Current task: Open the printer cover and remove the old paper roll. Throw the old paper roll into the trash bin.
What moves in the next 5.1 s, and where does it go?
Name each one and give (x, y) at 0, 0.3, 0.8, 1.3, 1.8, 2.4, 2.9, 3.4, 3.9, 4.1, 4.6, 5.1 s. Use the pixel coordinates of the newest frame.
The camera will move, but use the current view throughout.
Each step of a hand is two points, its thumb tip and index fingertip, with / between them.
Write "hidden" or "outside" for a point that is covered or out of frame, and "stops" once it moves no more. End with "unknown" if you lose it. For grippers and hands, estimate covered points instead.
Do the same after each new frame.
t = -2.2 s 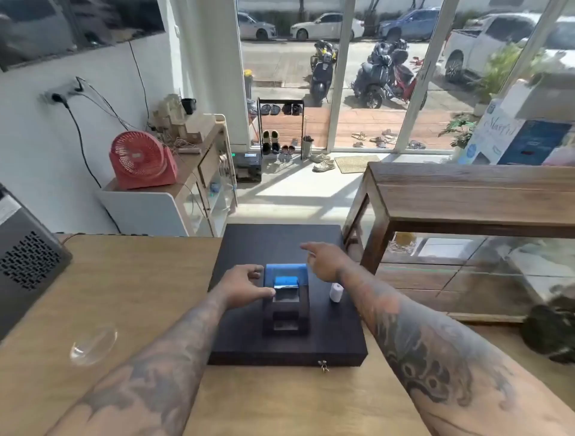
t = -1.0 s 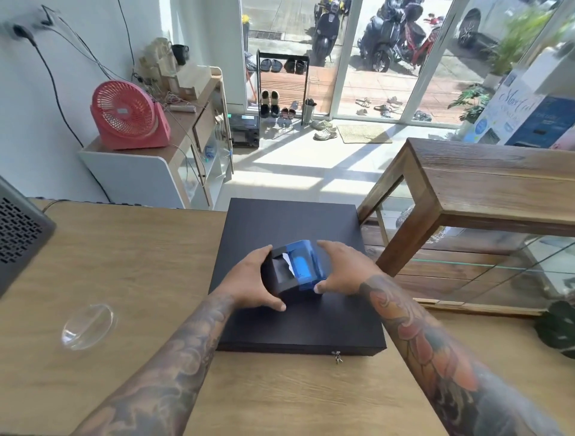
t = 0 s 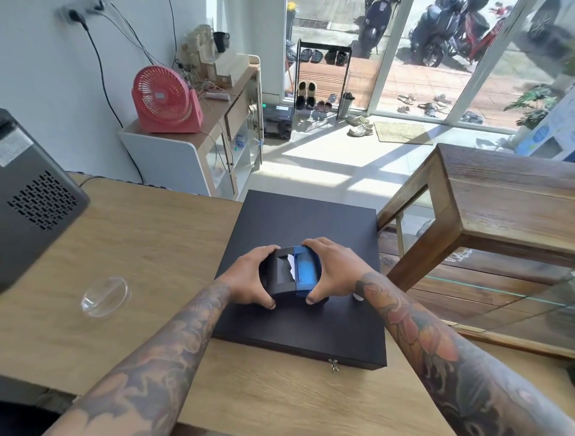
black receipt printer with blue cover: (292, 274) (297, 272) (304, 262) stops
thin used white paper roll: (301, 268) (299, 268) (304, 258) (306, 254) (303, 252) (304, 257) (327, 245) (393, 285) outside outside outside outside
left hand: (275, 307)/(279, 251) (276, 305)/(277, 250) (300, 303)/(272, 248) (287, 283)/(279, 265) (286, 277)/(276, 265) (285, 277)/(275, 267) (279, 256)/(275, 249) (363, 262)/(362, 259) outside outside outside outside
right hand: (303, 301)/(303, 243) (316, 294)/(315, 236) (331, 267)/(346, 254) (318, 253)/(321, 249) (307, 251)/(309, 240) (308, 258)/(304, 248) (324, 249)/(328, 239) (387, 291)/(396, 281) outside outside outside outside

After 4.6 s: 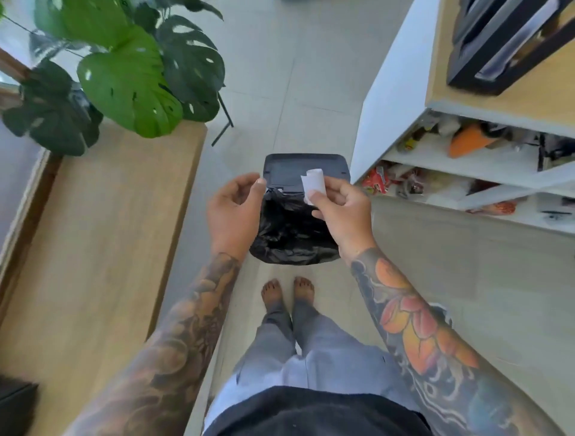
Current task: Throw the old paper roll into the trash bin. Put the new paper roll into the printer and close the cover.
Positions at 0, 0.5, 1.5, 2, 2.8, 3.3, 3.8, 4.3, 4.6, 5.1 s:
thin used white paper roll: (314, 186) (319, 215) (310, 220) (310, 220) hidden hidden hidden hidden hidden hidden
left hand: (260, 181)/(261, 179) (293, 208)/(292, 209) (289, 212)/(288, 219) (234, 146)/(232, 146) outside outside outside outside outside outside
right hand: (311, 193)/(317, 181) (317, 217)/(321, 216) (311, 220)/(317, 219) (266, 149)/(266, 144) outside outside outside outside outside outside

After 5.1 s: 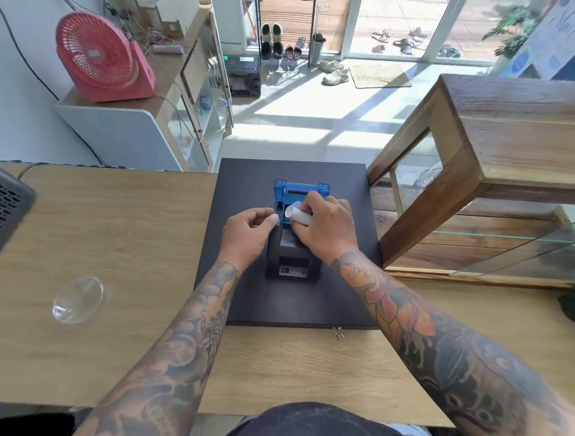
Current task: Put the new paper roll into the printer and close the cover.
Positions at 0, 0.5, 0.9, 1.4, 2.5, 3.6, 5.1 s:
left hand: (275, 216)/(275, 213) (280, 222)/(278, 216) (287, 232)/(276, 215) (287, 232)/(276, 218) (285, 231)/(276, 218) (293, 231)/(272, 219) (294, 235)/(272, 210)
right hand: (297, 219)/(308, 214) (293, 217)/(298, 205) (301, 213)/(290, 208) (296, 210)/(284, 207) (310, 228)/(305, 224) (335, 195)/(344, 181) (315, 228)/(320, 189)

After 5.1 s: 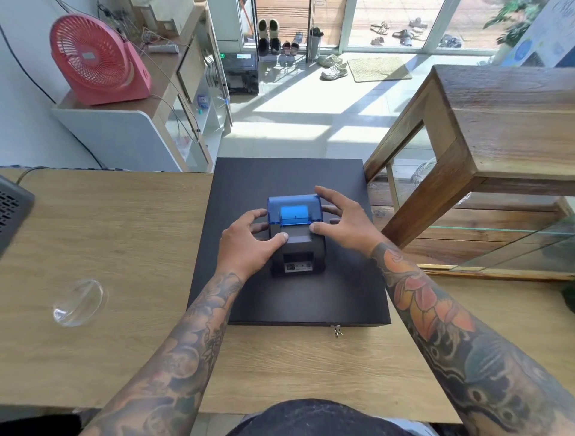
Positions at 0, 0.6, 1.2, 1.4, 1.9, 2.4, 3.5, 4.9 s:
new white paper roll: (295, 214) (295, 214) (299, 217) (298, 218) (293, 218) (295, 219) (299, 224) (303, 226)
left hand: (289, 234)/(267, 209) (293, 234)/(275, 208) (293, 236)/(277, 213) stops
right hand: (310, 227)/(315, 187) (311, 189)/(326, 183) (308, 220)/(310, 209) (303, 222)/(305, 201) (301, 230)/(298, 222) (301, 230)/(304, 228) (311, 236)/(311, 234) (324, 184)/(321, 188)

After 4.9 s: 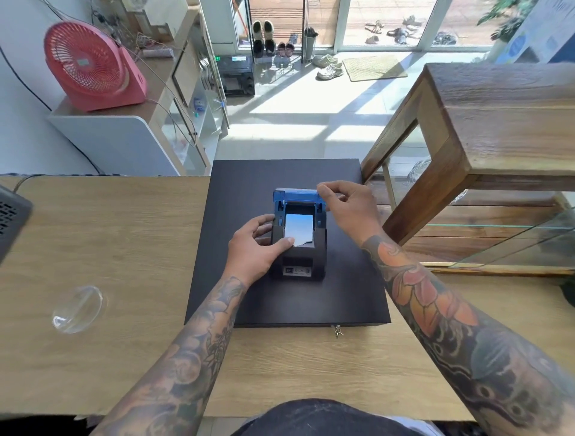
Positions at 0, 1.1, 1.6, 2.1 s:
left hand: (293, 240)/(274, 216) (280, 215)/(279, 223) stops
right hand: (320, 185)/(318, 189) (315, 221)/(321, 211) (318, 221)/(323, 212) (322, 227)/(325, 220)

